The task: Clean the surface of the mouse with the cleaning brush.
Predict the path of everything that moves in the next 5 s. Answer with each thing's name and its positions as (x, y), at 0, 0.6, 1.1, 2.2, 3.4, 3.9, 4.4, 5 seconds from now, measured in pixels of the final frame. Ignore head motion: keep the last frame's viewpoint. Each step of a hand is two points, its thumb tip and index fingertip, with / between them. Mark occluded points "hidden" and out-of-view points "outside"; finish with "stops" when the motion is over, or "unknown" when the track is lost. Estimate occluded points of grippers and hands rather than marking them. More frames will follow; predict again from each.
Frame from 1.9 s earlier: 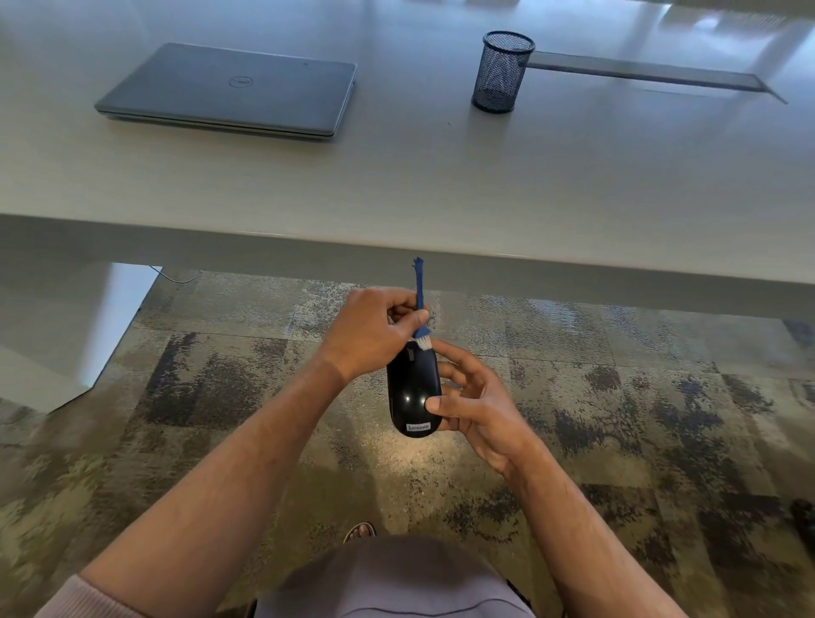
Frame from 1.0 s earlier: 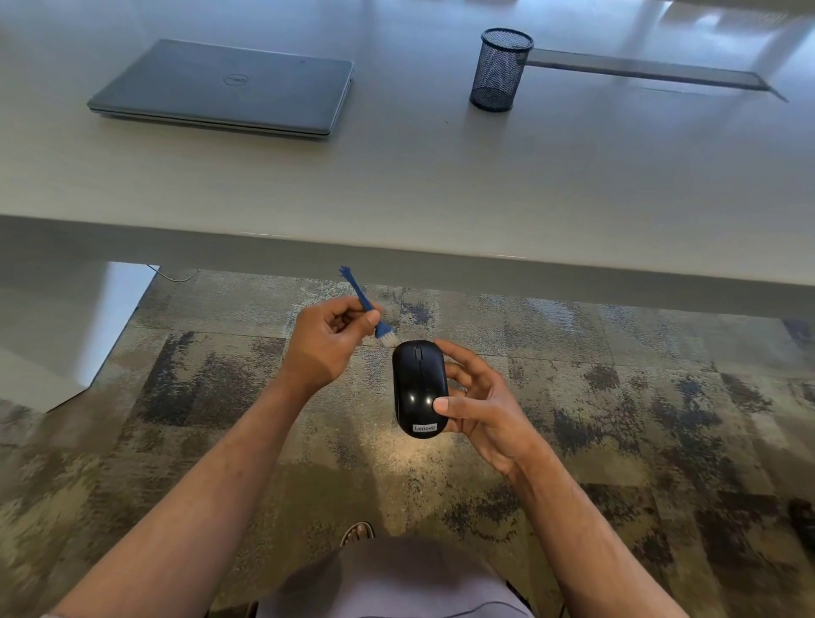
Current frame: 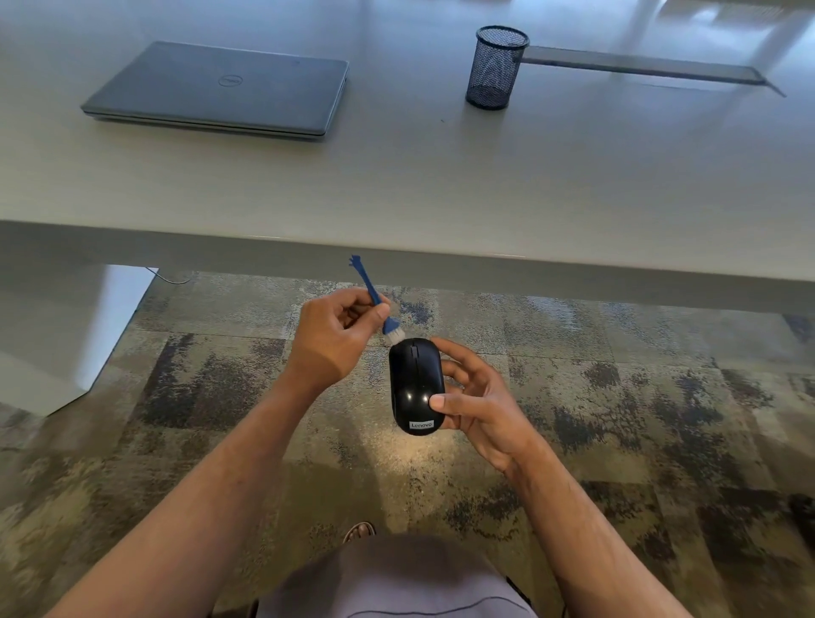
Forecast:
black computer mouse: (416, 386) (412, 390) (411, 388) (430, 339) (432, 338) (417, 353) (395, 381) (397, 388)
blue cleaning brush: (376, 298) (379, 297) (372, 298) (360, 358) (365, 362) (339, 318) (382, 319) (403, 315)
left hand: (386, 307)/(392, 301) (387, 304)/(391, 302) (380, 303)/(385, 303) (374, 362)/(374, 354) (375, 368)/(377, 361) (347, 322)/(357, 322) (384, 341)/(400, 335) (388, 365)/(406, 335)
right hand: (431, 406)/(428, 344) (425, 409)/(422, 346) (424, 408)/(422, 344) (441, 358)/(441, 307) (444, 359)/(445, 306) (430, 375)/(429, 313) (413, 399)/(404, 332) (414, 405)/(399, 342)

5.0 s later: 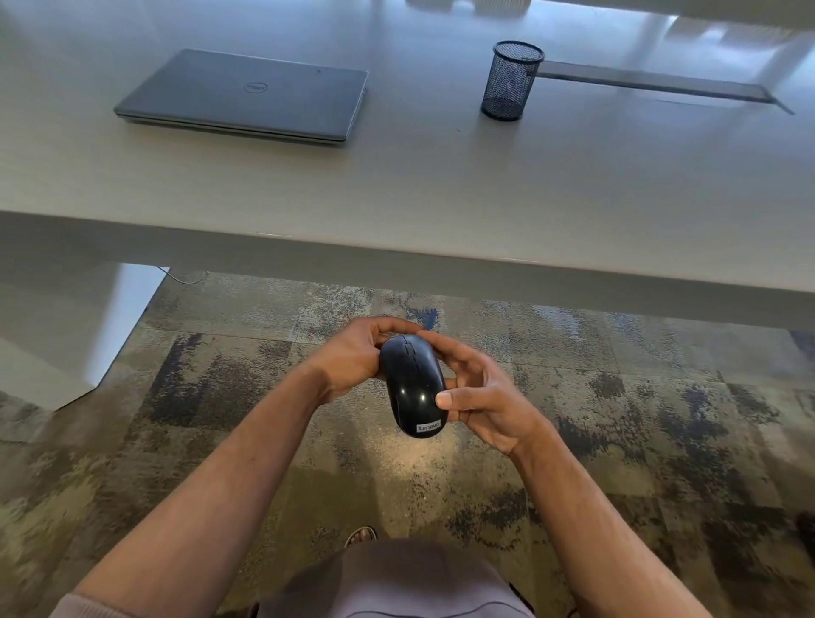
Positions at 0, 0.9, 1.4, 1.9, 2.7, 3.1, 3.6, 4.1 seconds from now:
black computer mouse: (414, 385) (418, 361) (395, 350) (381, 340) (384, 342) (391, 349) (403, 368) (393, 368)
blue cleaning brush: (421, 315) (455, 310) (482, 334) (492, 338) (478, 332) (478, 342) (475, 272) (464, 299)
left hand: (403, 363)/(422, 335) (418, 364)/(417, 356) (390, 354)/(393, 343) (370, 343)/(389, 338) (368, 345)/(393, 338) (376, 352)/(402, 345) (389, 370)/(411, 363) (379, 371)/(403, 362)
right hand: (431, 401)/(416, 341) (430, 378)/(439, 318) (480, 348)/(481, 325) (498, 339)/(491, 334) (483, 335)/(479, 326) (482, 343)/(475, 335) (488, 248)/(475, 267) (469, 272)/(462, 290)

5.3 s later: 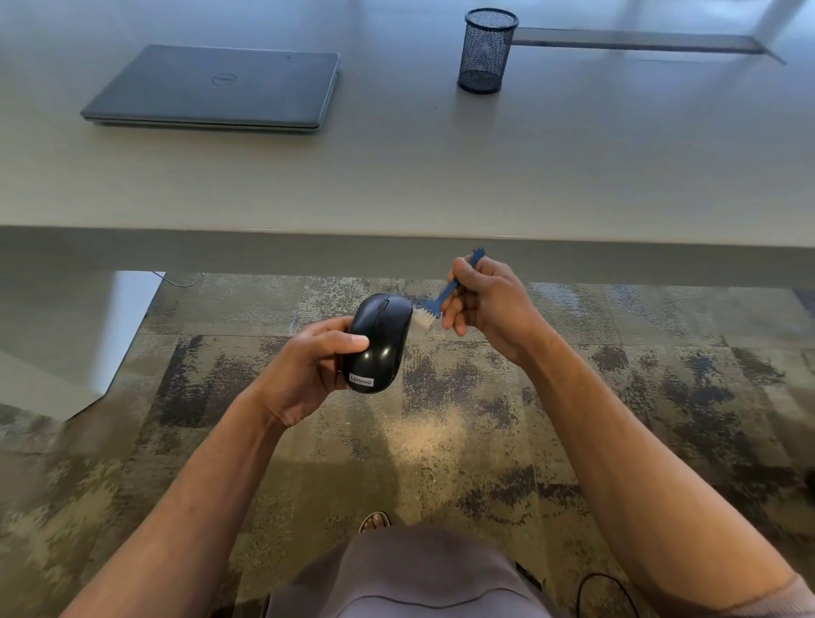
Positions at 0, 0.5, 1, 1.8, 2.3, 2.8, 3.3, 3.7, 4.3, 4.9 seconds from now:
black computer mouse: (378, 342) (379, 336) (382, 333) (374, 313) (379, 306) (384, 302) (380, 298) (382, 295) (387, 301) (398, 323)
blue cleaning brush: (450, 288) (445, 281) (448, 276) (446, 285) (478, 268) (461, 333) (451, 345) (444, 351) (461, 343) (465, 276)
left hand: (364, 346)/(385, 337) (364, 339)/(381, 334) (371, 335)/(388, 326) (362, 313)/(382, 305) (365, 307)/(386, 297) (373, 302)/(389, 296) (372, 297)/(384, 293) (374, 293)/(383, 291) (376, 302)/(389, 296) (389, 330)/(395, 313)
right hand: (457, 262)/(450, 278) (452, 260)/(443, 277) (460, 260)/(445, 273) (457, 279)/(444, 282) (492, 263)/(475, 264) (478, 324)/(460, 325) (464, 336)/(449, 338) (447, 341)/(441, 344) (468, 329)/(461, 334) (469, 251)/(463, 268)

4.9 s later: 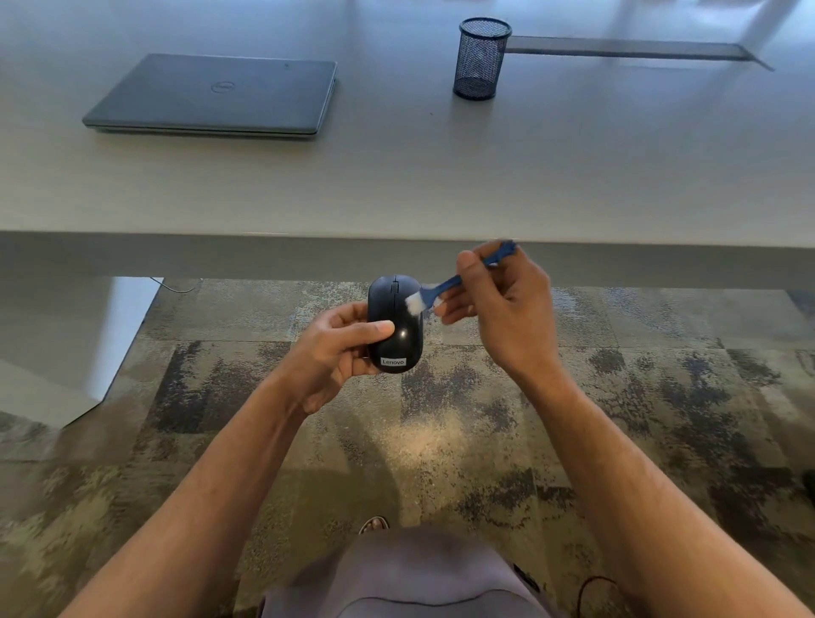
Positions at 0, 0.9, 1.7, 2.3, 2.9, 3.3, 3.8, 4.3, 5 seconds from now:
black computer mouse: (396, 324) (376, 323) (387, 320) (394, 313) (394, 313) (392, 310) (399, 322) (417, 335) (415, 334)
blue cleaning brush: (461, 276) (455, 318) (481, 288) (478, 275) (472, 276) (455, 341) (469, 326) (471, 262) (431, 239)
left hand: (388, 330)/(393, 315) (366, 323)/(383, 313) (376, 325)/(394, 312) (382, 314)/(397, 305) (386, 317)/(398, 305) (384, 312)/(390, 305) (394, 326)/(395, 311) (416, 340)/(411, 323) (409, 341)/(411, 321)
right hand: (465, 252)/(459, 269) (465, 307)/(443, 322) (495, 276)/(472, 292) (492, 269)/(469, 277) (485, 271)/(460, 276) (468, 330)/(443, 339) (481, 310)/(460, 326) (476, 243)/(466, 268) (431, 217)/(429, 240)

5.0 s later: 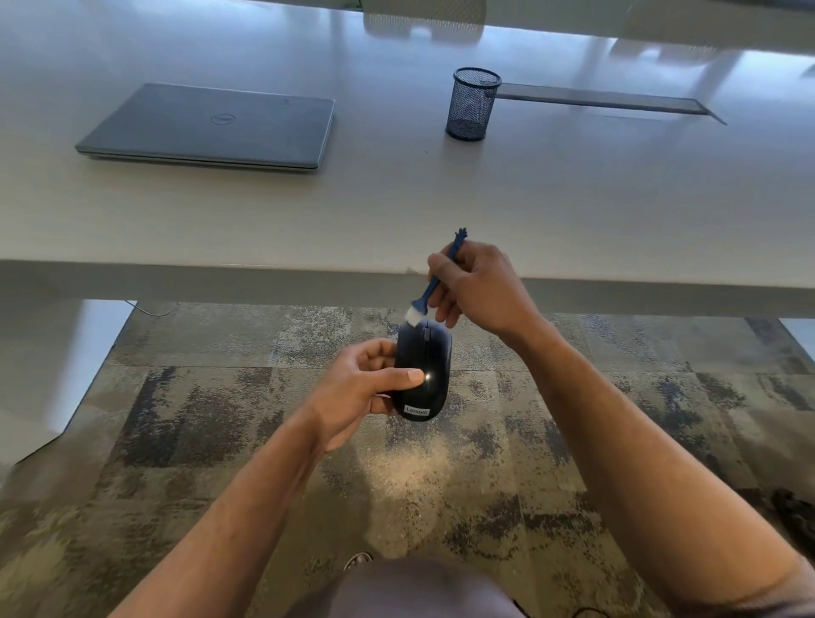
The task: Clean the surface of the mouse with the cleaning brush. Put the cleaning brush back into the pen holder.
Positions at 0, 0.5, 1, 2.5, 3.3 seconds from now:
black computer mouse: (422, 370) (397, 333) (411, 243) (419, 149) (415, 148)
blue cleaning brush: (437, 276) (487, 268) (534, 212) (529, 49) (477, 78)
left hand: (418, 378)/(416, 355) (390, 338)/(395, 323) (405, 242)/(409, 243) (423, 139)/(408, 148) (419, 169)/(387, 135)
right hand: (437, 256)/(435, 277) (491, 246)/(478, 269) (540, 193)/(523, 214) (536, 34)/(522, 57) (499, 43)/(518, 35)

